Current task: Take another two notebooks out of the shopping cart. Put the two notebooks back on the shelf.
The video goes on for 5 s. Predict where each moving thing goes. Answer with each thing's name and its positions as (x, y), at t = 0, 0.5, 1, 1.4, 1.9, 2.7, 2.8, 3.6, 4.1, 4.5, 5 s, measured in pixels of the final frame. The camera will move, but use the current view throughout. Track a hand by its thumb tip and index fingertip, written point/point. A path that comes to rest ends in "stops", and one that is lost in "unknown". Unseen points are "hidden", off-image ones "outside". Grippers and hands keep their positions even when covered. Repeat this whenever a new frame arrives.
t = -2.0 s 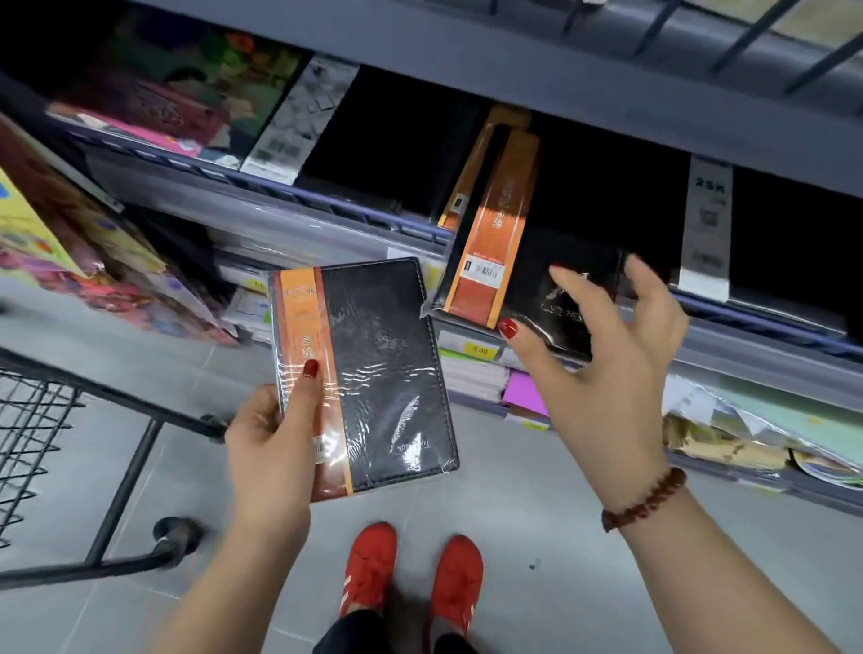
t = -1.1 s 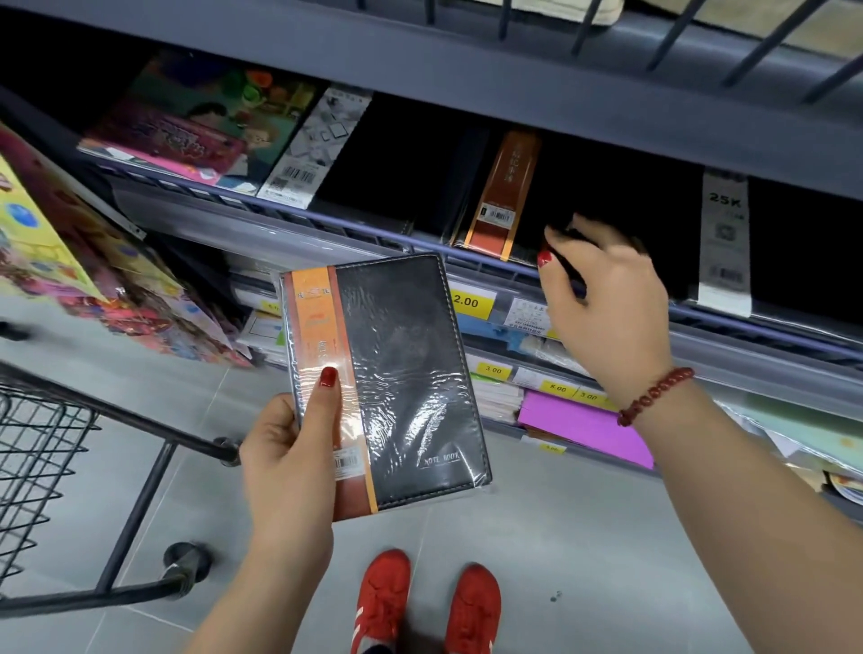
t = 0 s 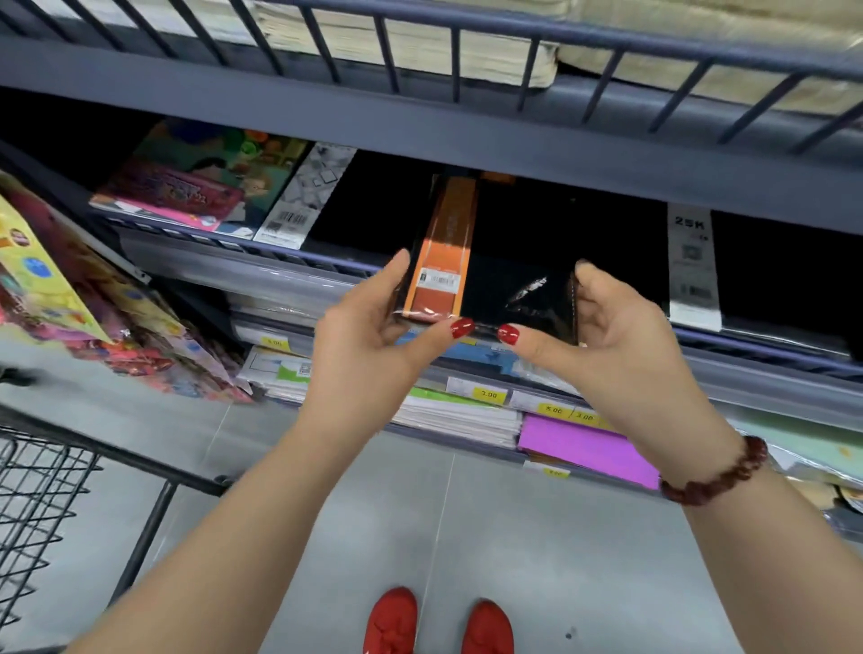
black notebook with orange band: (494, 259) (529, 235) (538, 242) (529, 244) stops
left hand: (455, 328)/(410, 252) (481, 275)/(456, 221) (462, 278)/(440, 229) (197, 446)/(167, 350) unknown
right hand: (504, 334)/(535, 298) (533, 279)/(588, 216) (542, 294)/(579, 238) (395, 440)/(421, 314) unknown

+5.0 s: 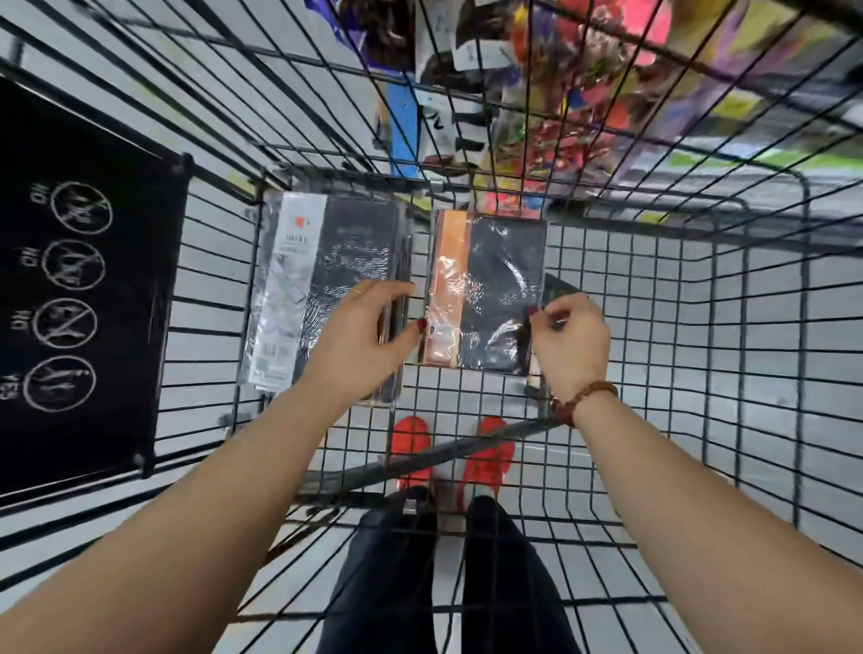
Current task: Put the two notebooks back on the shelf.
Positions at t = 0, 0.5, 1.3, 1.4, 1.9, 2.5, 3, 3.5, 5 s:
black notebook with orange band: (484, 291) (497, 296) (355, 283) (337, 292) (341, 296) (357, 331) outside hidden outside
black notebook with orange band: hidden hidden (484, 292) (480, 292) (483, 292) (572, 321) hidden hidden outside
left hand: (417, 324)/(413, 285) (411, 321)/(413, 285) (324, 272)/(323, 277) (302, 277)/(301, 280) (311, 276)/(312, 285) (318, 291)/(310, 324) unknown
right hand: (532, 311)/(548, 309) (501, 321)/(529, 312) (481, 289)/(484, 287) (496, 289)/(521, 288) (470, 313)/(527, 310) (609, 328)/(623, 317) outside unknown

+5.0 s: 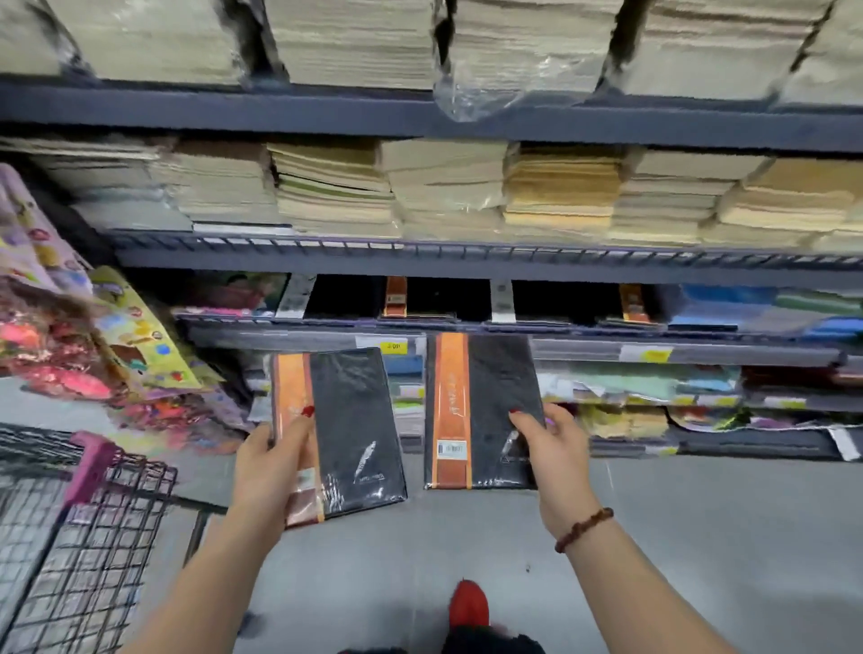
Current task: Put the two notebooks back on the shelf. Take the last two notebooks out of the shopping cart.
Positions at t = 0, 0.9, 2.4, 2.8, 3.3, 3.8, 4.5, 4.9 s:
black notebook with orange band: (337, 436) (356, 403) (381, 346) (409, 314) (415, 294) (418, 288) (414, 296) (414, 296)
black notebook with orange band: (484, 411) (424, 324) (417, 295) hidden hidden hidden hidden hidden
left hand: (309, 411)/(312, 422) (331, 392)/(337, 400) (363, 332)/(368, 343) (394, 356)/(375, 314) (398, 315)/(381, 285) (399, 305)/(380, 282) (189, 435)/(173, 403) outside
right hand: (511, 411)/(513, 405) (433, 326)/(442, 318) (409, 366)/(411, 330) (425, 333)/(430, 309) (432, 313)/(445, 286) (437, 304)/(448, 280) (317, 389)/(318, 347) (6, 568)/(15, 490)

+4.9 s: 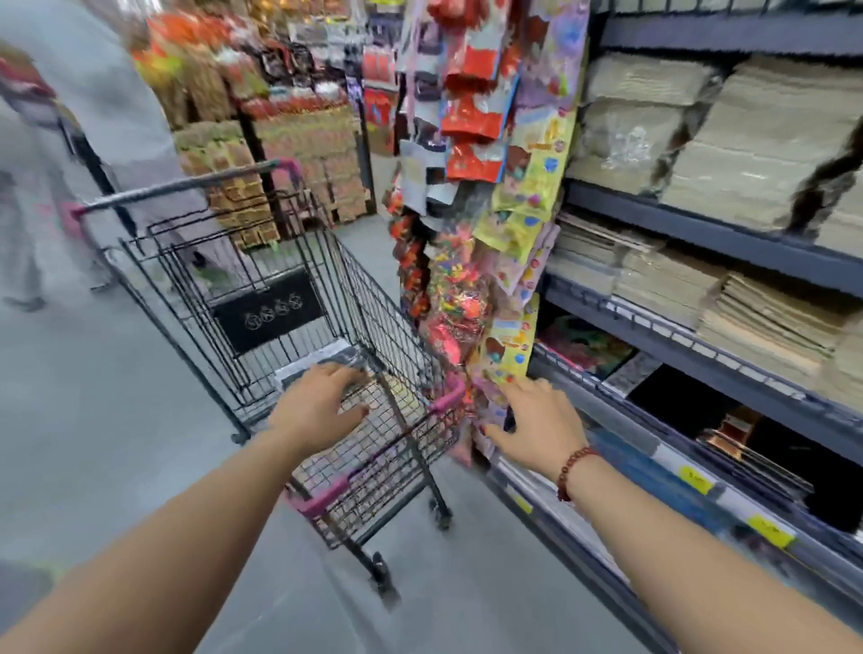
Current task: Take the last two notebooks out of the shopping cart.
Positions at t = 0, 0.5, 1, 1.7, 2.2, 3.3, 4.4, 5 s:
black diary with white band: (318, 367) (318, 367) (318, 367) (318, 367) (318, 367) (350, 387) (358, 410) (336, 378)
black diary with white band: hidden hidden hidden hidden hidden (322, 371) (328, 386) (319, 348)
left hand: (369, 402)/(364, 367) (195, 391)/(206, 364) (212, 327)/(219, 304) (281, 309)/(293, 299) (305, 357)/(313, 347) (315, 364)/(318, 356) (321, 371)/(318, 375) (318, 328)/(315, 337)
right hand: (482, 419)/(493, 386) (288, 398)/(319, 362) (281, 342)/(305, 325) (312, 323)/(331, 321) (326, 366)/(352, 366) (371, 389)/(365, 392) (385, 410)/(375, 417) (365, 384)/(353, 392)

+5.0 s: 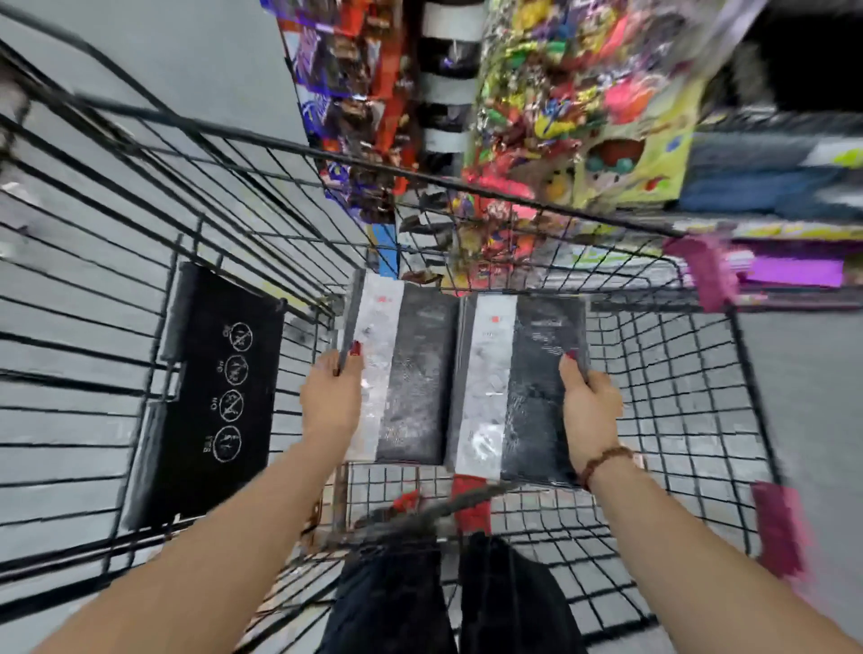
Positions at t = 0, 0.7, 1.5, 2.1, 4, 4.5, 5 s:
black diary with white band: (519, 387) outside outside outside (859, 96) (822, 77) (828, 77)
black diary with white band: (398, 371) (735, 441) outside outside hidden hidden (781, 218)
left hand: (356, 345)/(362, 363) (650, 358)/(659, 396) outside outside unknown
right hand: (566, 354)/(560, 380) outside outside outside (835, 154)/(839, 127) (796, 116)/(783, 100) (807, 147)/(795, 126)

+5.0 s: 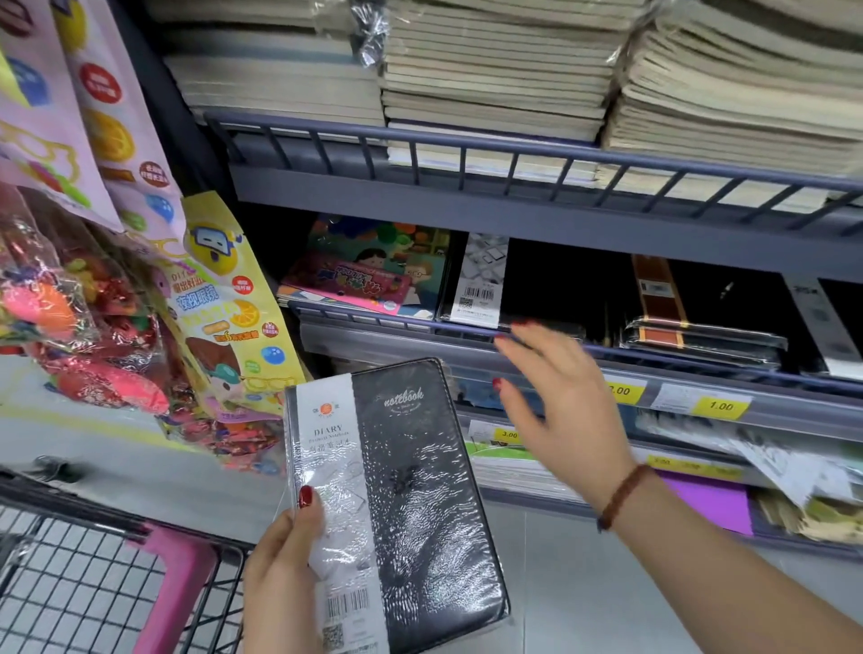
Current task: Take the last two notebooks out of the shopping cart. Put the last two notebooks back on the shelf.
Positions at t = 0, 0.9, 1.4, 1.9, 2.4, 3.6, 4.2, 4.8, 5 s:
black diary with white band: (395, 510) (511, 329) (516, 284) (522, 284) (545, 284) hidden hidden hidden hidden
left hand: (316, 492)/(329, 502) (473, 424)/(443, 335) (498, 310)/(462, 292) (490, 311)/(444, 311) (299, 399)/(277, 327) unknown
right hand: (501, 382)/(499, 345) (534, 352)/(542, 308) (525, 324)/(561, 265) (529, 322)/(558, 260) (481, 386)/(487, 323) unknown

